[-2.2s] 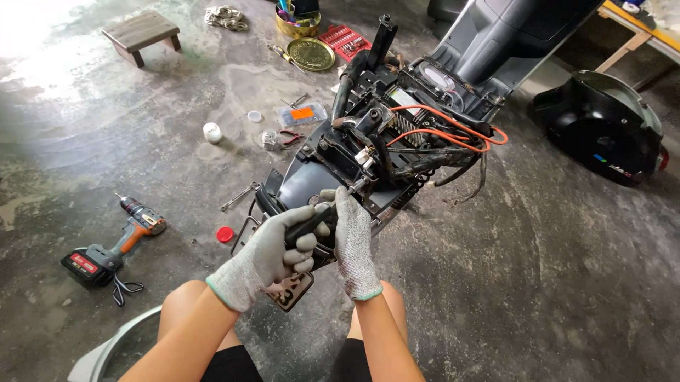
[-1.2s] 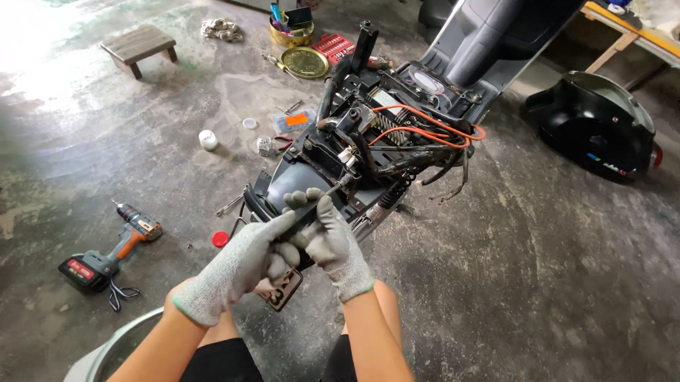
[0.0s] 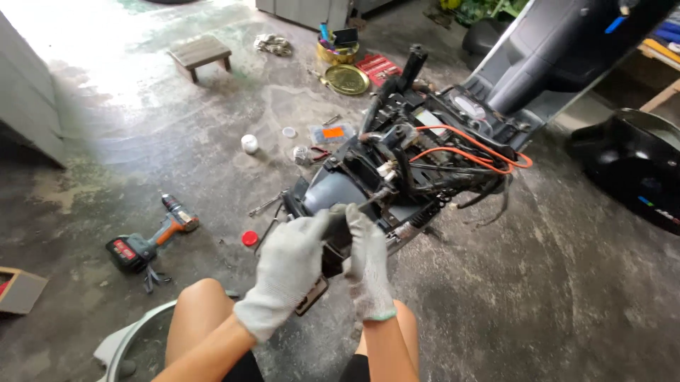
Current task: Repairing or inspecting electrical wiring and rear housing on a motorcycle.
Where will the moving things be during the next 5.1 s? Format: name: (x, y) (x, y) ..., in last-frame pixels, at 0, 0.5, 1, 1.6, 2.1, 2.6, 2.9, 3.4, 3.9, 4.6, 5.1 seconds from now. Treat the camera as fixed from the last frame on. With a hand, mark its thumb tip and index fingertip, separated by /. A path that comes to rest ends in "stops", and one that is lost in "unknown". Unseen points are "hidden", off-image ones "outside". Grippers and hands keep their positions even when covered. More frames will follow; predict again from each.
black-handled socket driver: (346, 214) (336, 215) (332, 224) (330, 219) (342, 219) (360, 216) (368, 211) (341, 219) (223, 245) (214, 223) (214, 223)
metal ring wrench: (266, 206) (266, 206) (266, 206) (266, 206) (266, 206) (266, 206) (266, 206) (266, 206) (266, 206) (270, 189) (282, 90)
left hand: (330, 237)/(330, 214) (320, 241)/(324, 217) (333, 243)/(321, 233) (324, 235)/(320, 225) (341, 236)/(331, 241) (350, 223)/(350, 239) (353, 226)/(351, 229) (319, 232)/(306, 232) (218, 267)/(210, 266) (283, 199)/(281, 204) (284, 125)/(291, 129)
right hand: (356, 209)/(339, 208) (360, 206)/(346, 211) (356, 210)/(345, 219) (359, 206)/(340, 215) (361, 206)/(340, 206) (371, 208)/(345, 204) (387, 226)/(364, 215) (453, 224)/(438, 215) (381, 111)/(391, 104) (411, 117)/(409, 115) (401, 116)/(398, 118)

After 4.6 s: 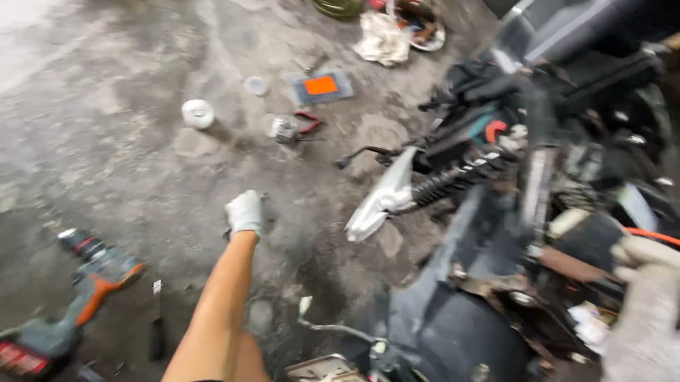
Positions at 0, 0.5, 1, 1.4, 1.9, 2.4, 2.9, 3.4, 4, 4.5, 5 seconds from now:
metal ring wrench: (244, 216) (365, 223) (515, 353) (485, 354) outside outside outside hidden hidden hidden outside
left hand: (255, 201)/(252, 205) (286, 167)/(299, 171) (377, 237)/(385, 230) (370, 235)/(376, 223) (416, 219)/(430, 212) outside/(625, 266) (670, 299)/(646, 301) (602, 290)/(596, 288) outside outside (630, 342)/(638, 333)
right hand: (603, 237)/(591, 225) (625, 273)/(607, 267) (550, 310)/(603, 273) (509, 335)/(577, 289) (522, 346)/(581, 318) (506, 348)/(586, 314) outside outside outside outside outside/(628, 369)

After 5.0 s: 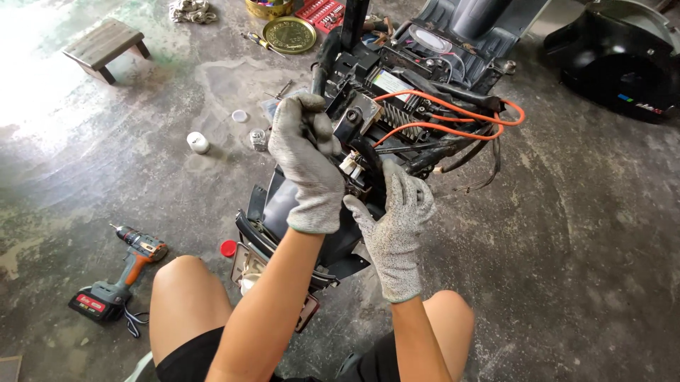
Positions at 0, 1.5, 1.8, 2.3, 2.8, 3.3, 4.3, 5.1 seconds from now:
metal ring wrench: (338, 166) (373, 239) (380, 223) (376, 231) (376, 226) (368, 243) (363, 156) (384, 153)
left hand: (285, 98)/(317, 104) (429, 288)/(430, 279) (411, 285)/(406, 288) (405, 292)/(403, 287) (404, 285)/(399, 280) (420, 298)/(410, 290) (344, 101)/(376, 127) (367, 110)/(385, 112)
right hand: (344, 200)/(391, 163) (414, 272)/(399, 270) (421, 262)/(399, 265) (413, 260)/(392, 259) (431, 257)/(414, 236) (445, 234)/(406, 230) (461, 201)/(431, 153) (370, 83)/(336, 112)

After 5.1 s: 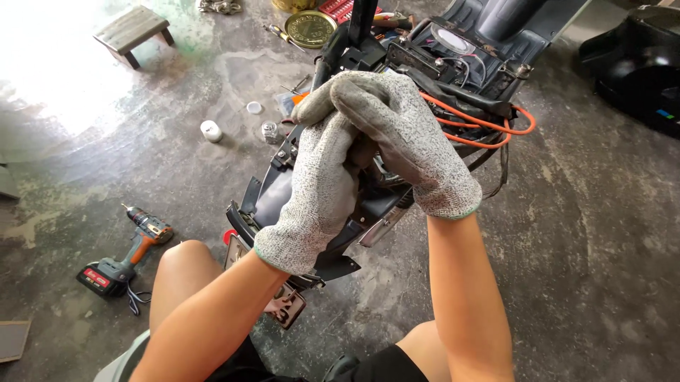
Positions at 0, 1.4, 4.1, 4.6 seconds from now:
metal ring wrench: (361, 164) hidden (379, 233) (379, 226)
left hand: (350, 116)/(372, 120) (443, 211)/(460, 187) (413, 271)/(428, 291) (411, 242)/(433, 245)
right hand: (334, 92)/(308, 119) (436, 184)/(392, 202) unknown

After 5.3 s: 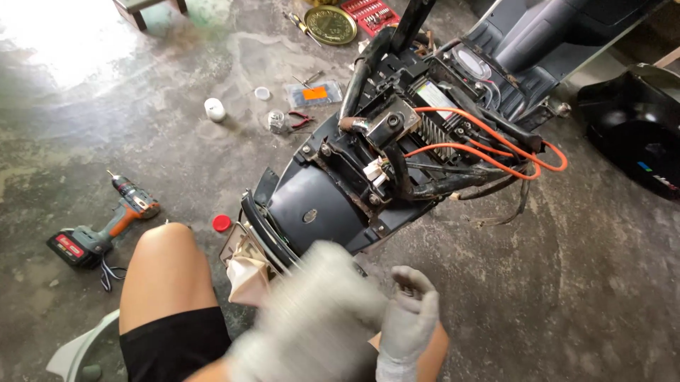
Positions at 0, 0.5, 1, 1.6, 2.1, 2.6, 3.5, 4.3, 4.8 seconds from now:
metal ring wrench: (333, 172) (277, 129) (285, 126) (286, 121) (289, 118) (300, 96) (296, 114) (239, 146) (219, 158)
left hand: (375, 299)/(365, 300) (220, 94)/(229, 94) (235, 91)/(242, 88) (240, 84)/(244, 86) (244, 78)/(249, 89) (256, 35)/(259, 60) (258, 42)/(268, 52) (166, 181)/(163, 181) (189, 183)/(190, 182)
right hand: (429, 301)/(404, 282) (395, 302)/(379, 295) (349, 274)/(356, 258) (328, 147)/(393, 95) (365, 131)/(414, 103) (367, 134)/(415, 104) (363, 139)/(408, 105) (321, 142)/(320, 130) (327, 147)/(324, 138)

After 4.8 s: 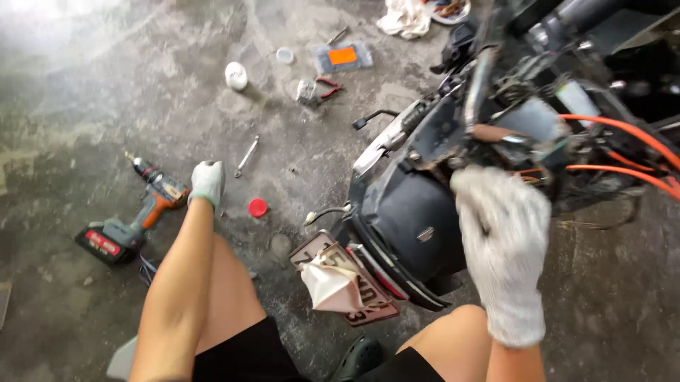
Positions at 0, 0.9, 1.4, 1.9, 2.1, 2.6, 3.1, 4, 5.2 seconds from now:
black cable with a single translucent plug: (311, 218) (618, 86) outside outside (564, 208) (619, 246) outside outside (674, 268)
wiring harness with white connector cluster: (500, 194) (500, 194) (500, 194) (500, 194) (500, 194) outside outside outside (636, 292)
left hand: (222, 174)/(221, 172) (457, 231)/(512, 224) (619, 317)/outside (641, 195)/(621, 187) (511, 230)/(494, 195) (558, 240)/(564, 222) outside outside (661, 294)/(649, 266)
right hand: (466, 186)/(471, 179) (554, 327)/(553, 249) outside outside (588, 222)/(599, 206) outside outside outside (642, 289)/(641, 263)

